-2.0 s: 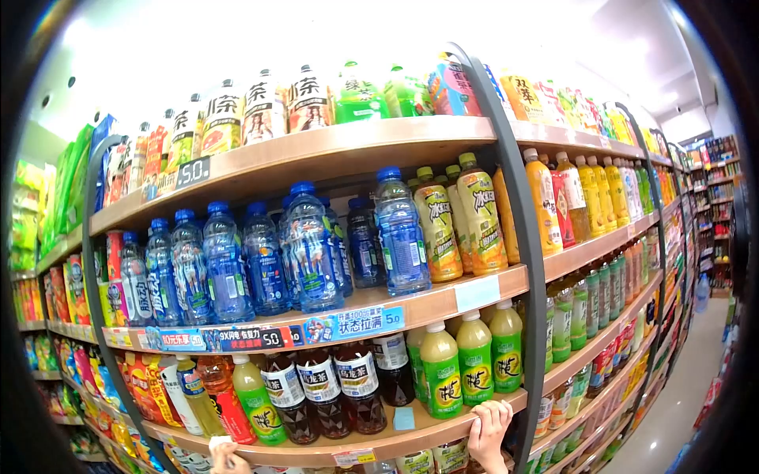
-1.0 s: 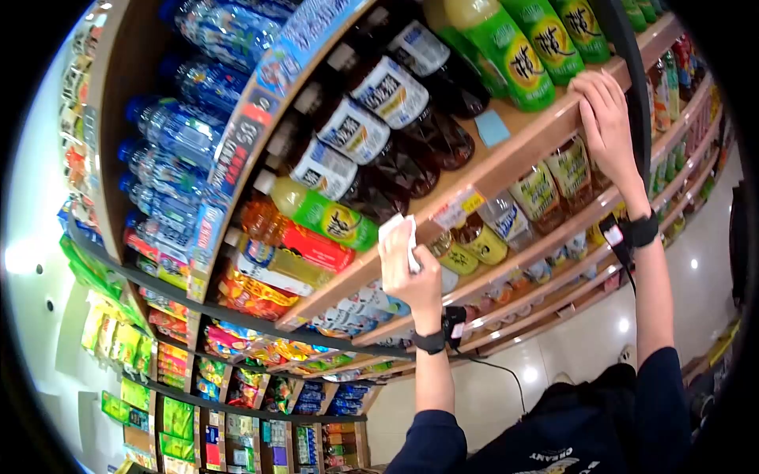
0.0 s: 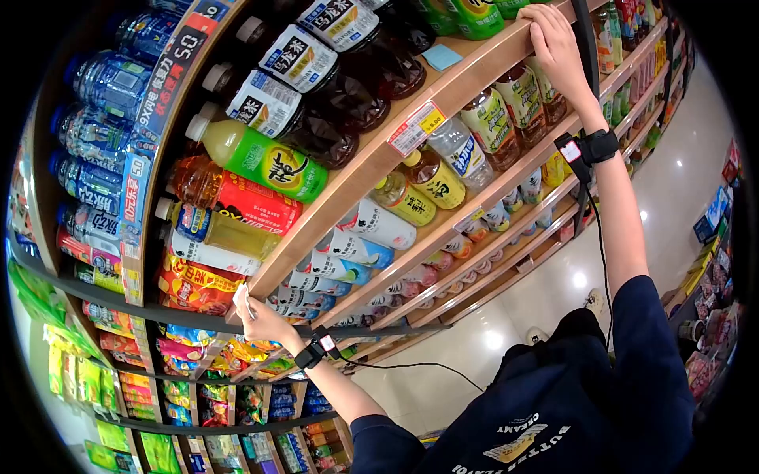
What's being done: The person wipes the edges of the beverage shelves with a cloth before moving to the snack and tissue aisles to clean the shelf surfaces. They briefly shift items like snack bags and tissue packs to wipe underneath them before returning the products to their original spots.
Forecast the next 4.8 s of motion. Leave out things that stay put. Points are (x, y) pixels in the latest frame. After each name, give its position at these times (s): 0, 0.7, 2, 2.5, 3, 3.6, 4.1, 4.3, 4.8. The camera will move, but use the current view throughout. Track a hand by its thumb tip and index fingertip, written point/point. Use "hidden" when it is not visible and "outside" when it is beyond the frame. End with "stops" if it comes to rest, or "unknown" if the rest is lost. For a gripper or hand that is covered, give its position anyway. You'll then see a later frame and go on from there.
white cleaning cloth: (242, 296) (287, 236) (322, 196) (249, 284) (259, 271) (345, 167) (331, 182) (300, 216) (248, 284)
left hand: (245, 297)/(244, 288) (290, 238)/(288, 227) (331, 198)/(331, 187) (252, 287)/(251, 277) (260, 275)/(259, 265) (357, 169)/(359, 152) (349, 188)/(345, 170) (314, 220)/(311, 205) (252, 283)/(251, 274)
right hand: (536, 24)/(531, 19) (537, 23)/(530, 15) (536, 27)/(528, 17) (534, 22)/(520, 8) (534, 23)/(530, 16) (534, 23)/(525, 15) (536, 23)/(522, 9) (534, 22)/(522, 8) (535, 24)/(527, 16)

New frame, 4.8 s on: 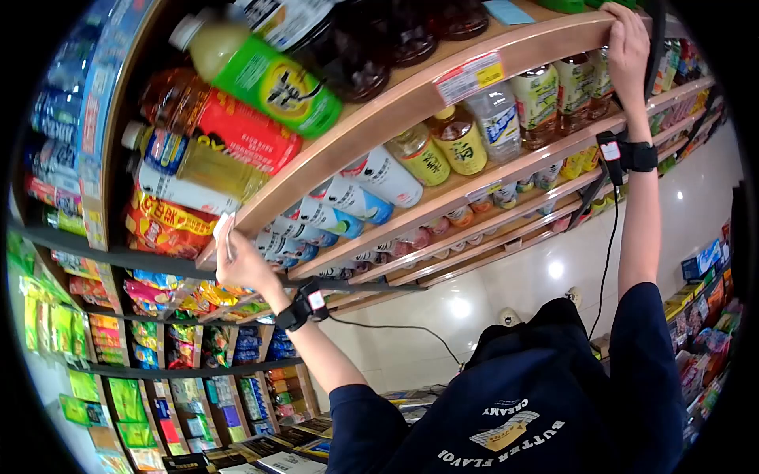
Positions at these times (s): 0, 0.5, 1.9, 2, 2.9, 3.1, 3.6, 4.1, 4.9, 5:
white cleaning cloth: (224, 229) (351, 210) (404, 224) (397, 226) (337, 255) (341, 250) (416, 213) (476, 190) stops
left hand: (229, 229)/(229, 217) (355, 217)/(351, 207) (404, 221)/(406, 212) (397, 226)/(397, 217) (337, 251)/(339, 244) (341, 248)/(343, 242) (416, 213)/(418, 207) (475, 184)/(480, 177) stops

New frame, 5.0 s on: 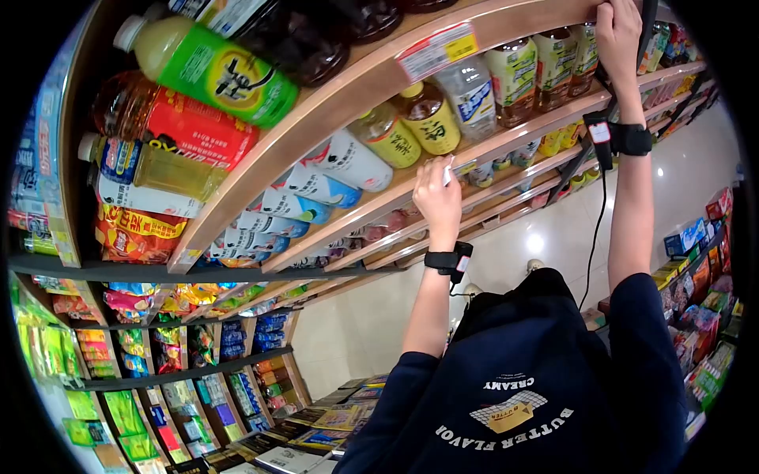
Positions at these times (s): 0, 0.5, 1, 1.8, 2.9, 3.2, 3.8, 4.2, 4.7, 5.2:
white cleaning cloth: (447, 172) (343, 227) (294, 255) (301, 248) (449, 168) (449, 169) (450, 171) (375, 210) (295, 252) (294, 252)
left hand: (445, 168)/(447, 159) (341, 224)/(343, 216) (292, 250)/(292, 244) (300, 246)/(303, 240) (449, 166)/(451, 157) (449, 167)/(450, 157) (449, 171)/(450, 158) (373, 207)/(377, 195) (293, 251)/(293, 243) (293, 253)/(295, 246)

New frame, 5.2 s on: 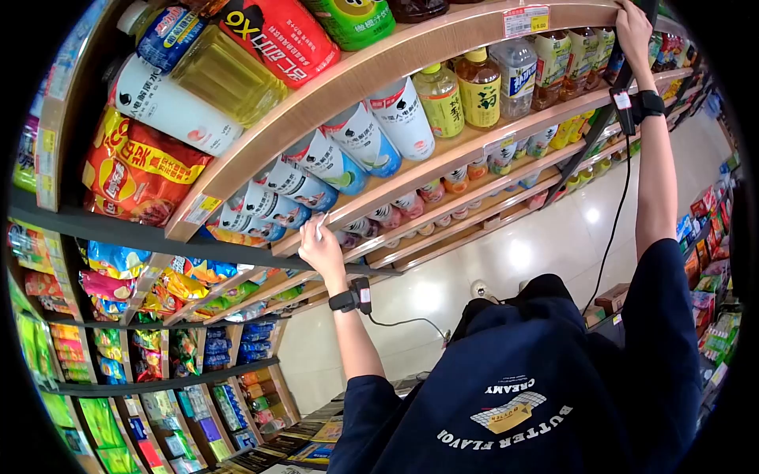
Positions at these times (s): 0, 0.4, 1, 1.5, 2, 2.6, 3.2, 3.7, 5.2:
white cleaning cloth: (319, 226) (328, 223) (396, 187) (491, 144) (491, 143) (515, 137) (389, 190) (318, 218) (590, 89)
left hand: (318, 227)/(320, 218) (327, 223)/(329, 211) (395, 187)/(397, 178) (490, 143)/(490, 135) (490, 143)/(489, 134) (512, 139)/(514, 121) (384, 190)/(389, 177) (311, 227)/(313, 217) (584, 91)/(593, 87)

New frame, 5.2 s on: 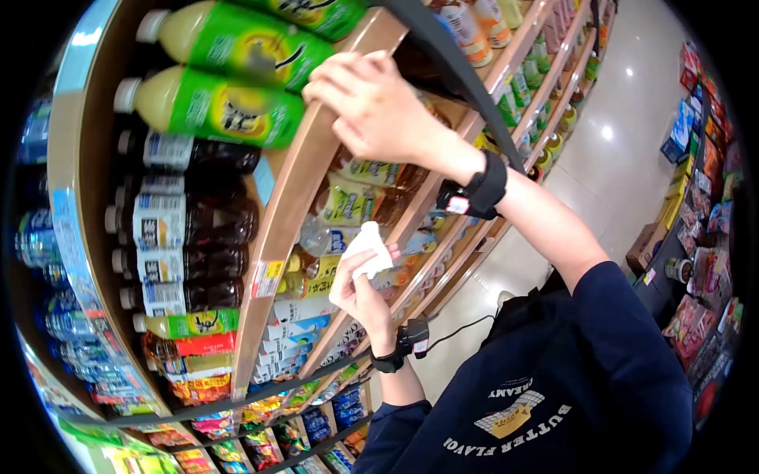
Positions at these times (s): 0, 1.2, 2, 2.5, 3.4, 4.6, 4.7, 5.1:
white cleaning cloth: (368, 251) (344, 197) (377, 233) (384, 226) (389, 234) (321, 288) (314, 301) (308, 306)
left hand: (359, 265)/(370, 246) (339, 198)/(331, 197) (372, 235)/(365, 229) (377, 220)/(370, 228) (386, 242)/(384, 238) (323, 306)/(323, 300) (317, 317)/(318, 312) (306, 312)/(298, 318)
right hand: (334, 118)/(315, 92) (349, 114)/(315, 96) (345, 105)/(313, 95) (342, 124)/(309, 99) (344, 135)/(306, 102) (344, 109)/(310, 91) stops

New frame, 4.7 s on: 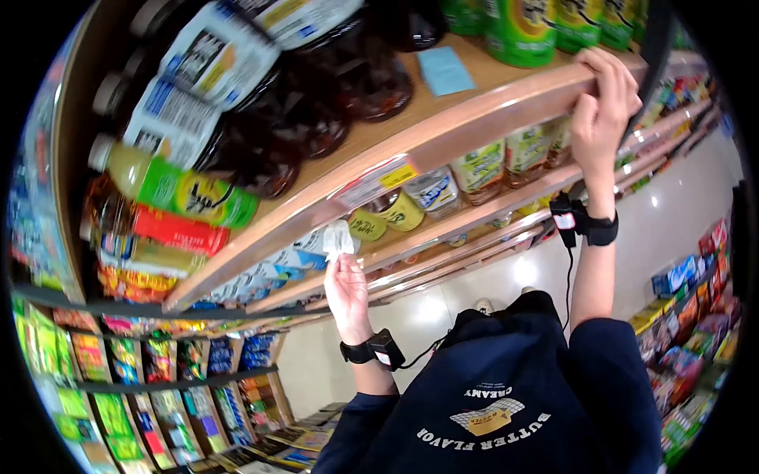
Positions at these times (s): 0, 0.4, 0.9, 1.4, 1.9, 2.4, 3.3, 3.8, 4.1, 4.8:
white cleaning cloth: (338, 238) (349, 244) (427, 216) (519, 183) (518, 182) (384, 204) (338, 245) (351, 234) (371, 230) (452, 187)
left hand: (333, 259)/(335, 252) (341, 249)/(329, 252) (431, 222)/(422, 214) (528, 193)/(520, 181) (520, 195)/(512, 176) (391, 214)/(380, 214) (346, 250)/(336, 249) (352, 230)/(345, 227) (375, 226)/(367, 226) (460, 196)/(458, 191)
right hand: (590, 91)/(580, 55) (587, 93)/(577, 54) (584, 103)/(570, 59) (583, 107)/(568, 58) (584, 107)/(571, 61) (585, 99)/(572, 58) (586, 91)/(580, 54) (561, 89)/(557, 58) (578, 95)/(575, 63) (577, 99)/(567, 60)

